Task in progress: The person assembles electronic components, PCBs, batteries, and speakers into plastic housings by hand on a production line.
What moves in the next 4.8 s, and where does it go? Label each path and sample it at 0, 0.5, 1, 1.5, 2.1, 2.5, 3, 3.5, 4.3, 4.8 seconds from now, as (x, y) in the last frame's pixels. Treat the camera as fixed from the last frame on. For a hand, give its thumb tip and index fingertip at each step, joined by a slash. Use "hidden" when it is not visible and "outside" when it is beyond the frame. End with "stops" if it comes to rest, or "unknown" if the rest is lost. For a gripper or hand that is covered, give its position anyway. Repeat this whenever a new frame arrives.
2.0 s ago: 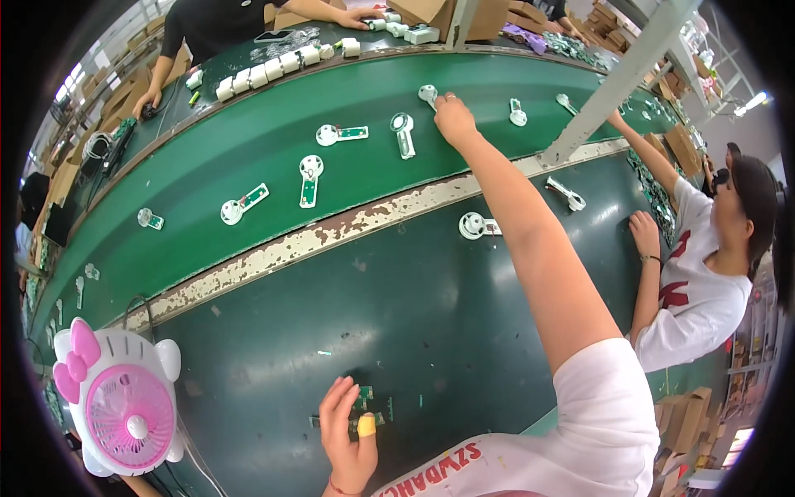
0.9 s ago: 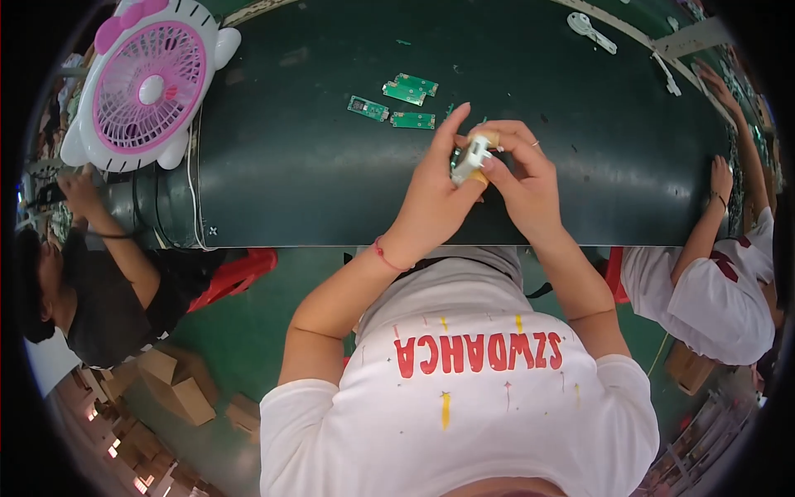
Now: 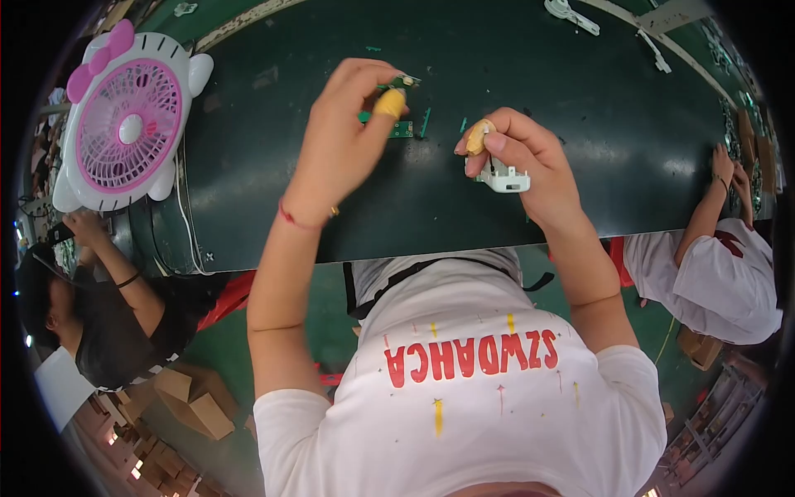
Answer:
white plastic fan housing: (503, 176) (487, 199) (489, 214) (465, 199) (381, 256) (396, 171) (413, 132) (407, 116) (403, 105) (428, 94)
small green circuit board: (400, 82) (451, 128) (458, 145) (440, 153) (421, 163) (429, 148) (440, 129) (428, 136) (411, 139) hidden
left hand: (389, 106)/(405, 83) (431, 147)/(468, 104) (423, 158)/(463, 114) (424, 158)/(457, 106) (462, 148)/(486, 153) (429, 142)/(429, 104) (426, 140)/(423, 79) (427, 105)/(401, 42) (406, 93)/(390, 36) (420, 101)/(383, 44)
right hand: (485, 138)/(471, 145) (471, 142)/(463, 155) (474, 151)/(470, 169) (465, 141)/(457, 152) (463, 181)/(457, 170) (481, 133)/(460, 119) (485, 127)/(470, 105) (448, 123)/(443, 92) (438, 127)/(440, 97) (428, 132)/(432, 136)

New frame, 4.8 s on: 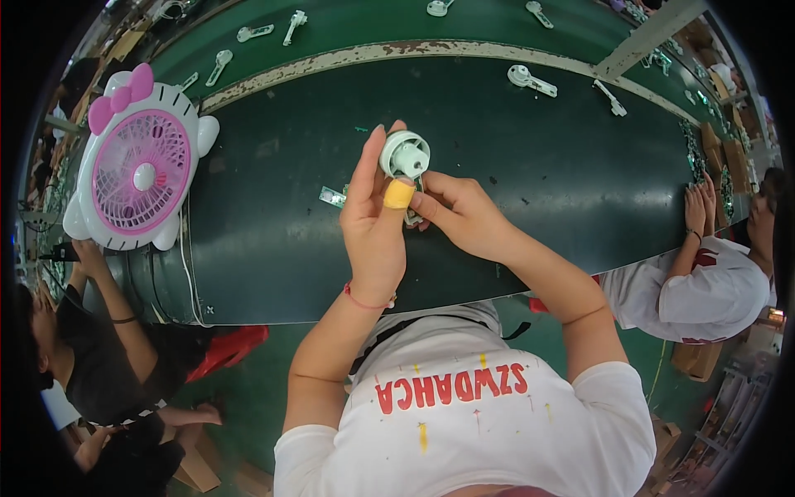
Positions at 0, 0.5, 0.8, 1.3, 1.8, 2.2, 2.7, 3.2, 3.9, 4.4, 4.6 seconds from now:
white plastic fan housing: (407, 171) (417, 148) (391, 153) (388, 168) (439, 43) outside (423, 1) stops
small green circuit board: hidden hidden hidden hidden (446, 67) (446, 7) (422, 6) stops
white plastic fan housing: (530, 81) (530, 81) (530, 81) (530, 81) (530, 81) (530, 81) (530, 81) (506, 102) (470, 208) (458, 229) (469, 233)
small green circuit board: (356, 181) (356, 181) (356, 181) (356, 181) (356, 181) (356, 181) (356, 181) (356, 181) (373, 170) (438, 176) (439, 176)
left hand: (402, 174)/(372, 124) (409, 167)/(408, 154) (412, 184)/(404, 174) (409, 174)/(366, 121) (365, 162)/(349, 120) (401, 193)/(396, 150) (417, 198)/(422, 160) (408, 188)/(420, 162) (361, 179)/(372, 167) (422, 192)/(442, 161) (420, 195)/(443, 159)
right hand: (408, 199)/(412, 202) (425, 174)/(429, 155) (421, 183)/(425, 166) (405, 197)/(392, 187) (422, 73)/(412, 85) (435, 14)/(449, 28) (558, 62)/(559, 56) (523, 105)/(520, 108) (467, 184)/(454, 169) (450, 184)/(444, 192) (448, 182)/(442, 198)

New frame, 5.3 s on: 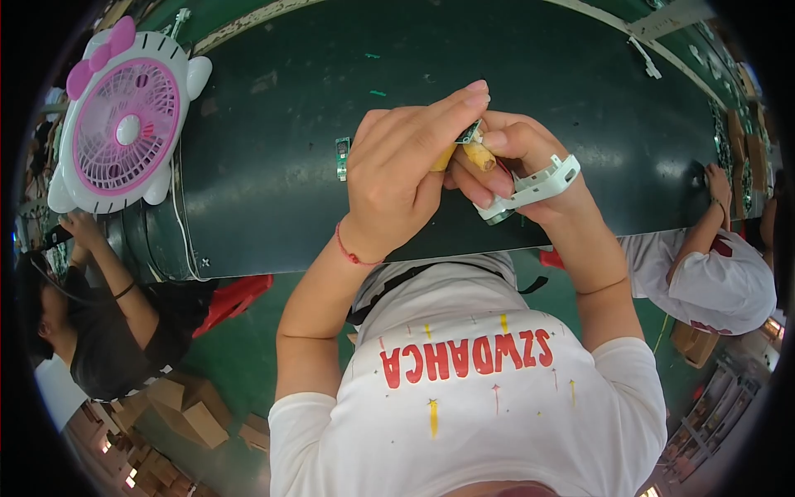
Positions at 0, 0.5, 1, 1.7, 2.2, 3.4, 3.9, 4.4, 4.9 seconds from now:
white plastic fan housing: (528, 190) (502, 160) (453, 192) (484, 142) (452, 100) (447, 102) (507, 19) outside outside
small green circuit board: (470, 132) (465, 84) (434, 162) (450, 146) (469, 128) hidden (511, 37) outside outside
left hand: (438, 136)/(476, 100) (443, 126)/(444, 66) (423, 133)/(457, 136) (456, 145)/(445, 88) (435, 105)/(419, 37) (431, 113)/(390, 55) (425, 140)/(433, 96) (419, 167)/(445, 133) (442, 139)/(474, 104)
right hand: (486, 132)/(487, 162) (480, 113)/(469, 121) (460, 167)/(461, 163) (483, 131)/(465, 104) (464, 119)/(463, 89) (424, 143)/(429, 148) (471, 27)/(476, 53) outside outside

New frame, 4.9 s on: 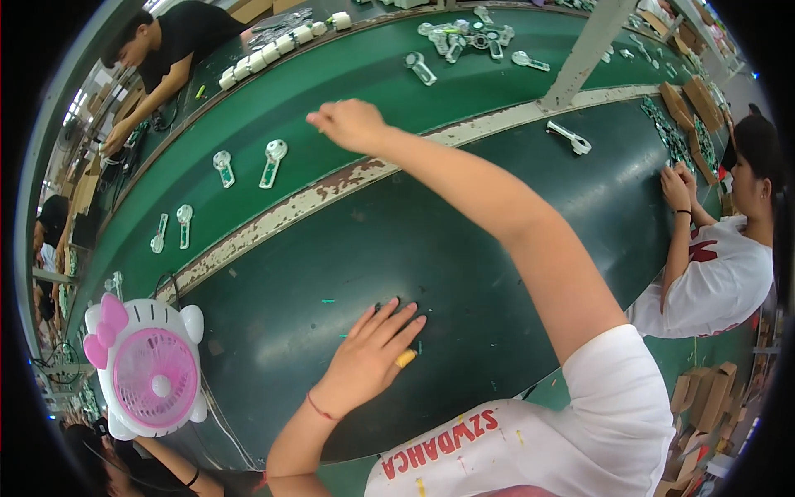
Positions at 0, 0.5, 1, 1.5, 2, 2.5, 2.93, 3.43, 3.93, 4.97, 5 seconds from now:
white and green fan housing: (420, 68) (420, 68) (420, 68) (405, 75) (390, 79) (361, 73) (361, 60) hidden hidden hidden hidden
white fan housing with circuit board: (529, 60) (529, 60) (529, 60) (529, 60) (492, 69) (376, 131) (219, 203) stops
bunch of white and green fan housings: (466, 39) (466, 39) (466, 39) (466, 39) (466, 39) (466, 39) (466, 39) (412, 68) (446, 110) (459, 201) (459, 201)
left hand: (408, 355)/(423, 320) (429, 175)/(438, 148) (384, 89)/(366, 73) (374, 65)/(357, 61) (362, 73)/(347, 65) (349, 73)/(328, 62) (347, 54)/(326, 51) (387, 47)/(395, 56) (425, 67)/(437, 72) (348, 56)/(347, 51) (355, 55)/(356, 49)
right hand: (312, 118)/(328, 124) (516, 33)/(512, 42) (534, 29)/(527, 39) (522, 27)/(510, 31) (496, 74)/(488, 65) (392, 128)/(396, 123) (430, 45)/(432, 43) (416, 44)/(421, 38) (449, 65)/(437, 72) (396, 50)/(399, 43) (398, 52)/(400, 46)

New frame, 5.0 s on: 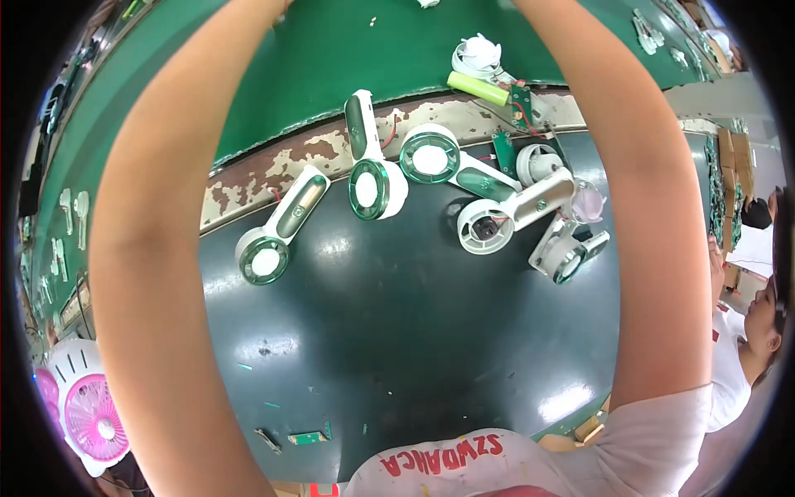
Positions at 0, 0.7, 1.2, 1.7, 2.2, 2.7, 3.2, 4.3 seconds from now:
fan housing with wired board and green battery: (497, 82) (497, 82) (497, 82) (497, 82) (582, 163) (531, 255) (413, 331) (393, 361)
white plastic fan housing: hidden (418, 27) (456, 86) (525, 227) hidden hidden hidden hidden
white plastic fan housing: hidden (435, 2) (509, 102) (571, 198) (571, 198) hidden hidden hidden
left hand: outside (392, 33)/outside (427, 88)/(430, 51) (470, 200)/(473, 137) (355, 354)/(374, 306) outside/(438, 491) outside (229, 496)/(208, 478)
right hand: outside outside (495, 81)/(493, 85) (585, 258)/(594, 230) (657, 237)/(646, 212) outside/(552, 487) outside outside

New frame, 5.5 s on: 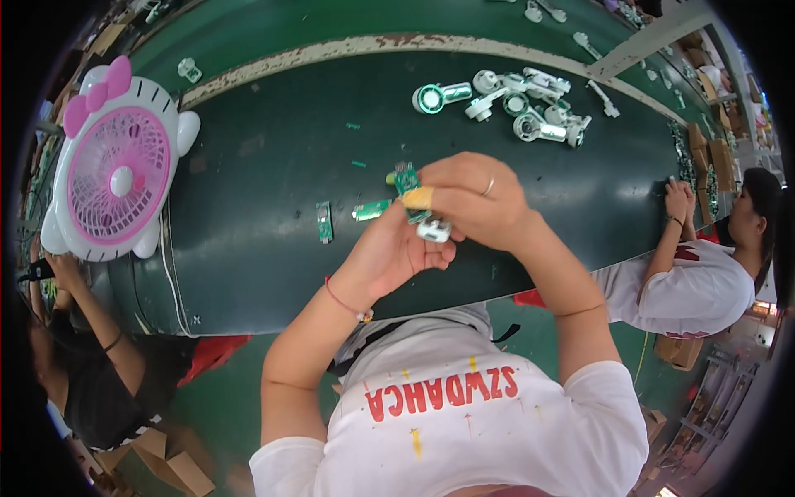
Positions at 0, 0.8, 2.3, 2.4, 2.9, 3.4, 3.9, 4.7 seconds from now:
fan housing with wired board and green battery: (420, 205) (379, 166) (378, 151) (377, 150) (371, 143) (273, 141) (262, 137) (229, 52)
white plastic fan housing: hidden hidden hidden hidden hidden outside outside (490, 154)
left hand: (412, 191)/(450, 210) (367, 169)/(353, 113) (357, 148)/(347, 98) (355, 148)/(343, 98) (374, 146)/(330, 86) (269, 139)/(295, 131) (251, 138)/(275, 126) (229, 54)/(238, 45)
right hand: (432, 209)/(419, 195) (428, 171)/(427, 175) (389, 168)/(400, 164) (386, 167)/(400, 162) (379, 169)/(378, 176) (325, 147)/(316, 143) outside (485, 172)/(477, 161)

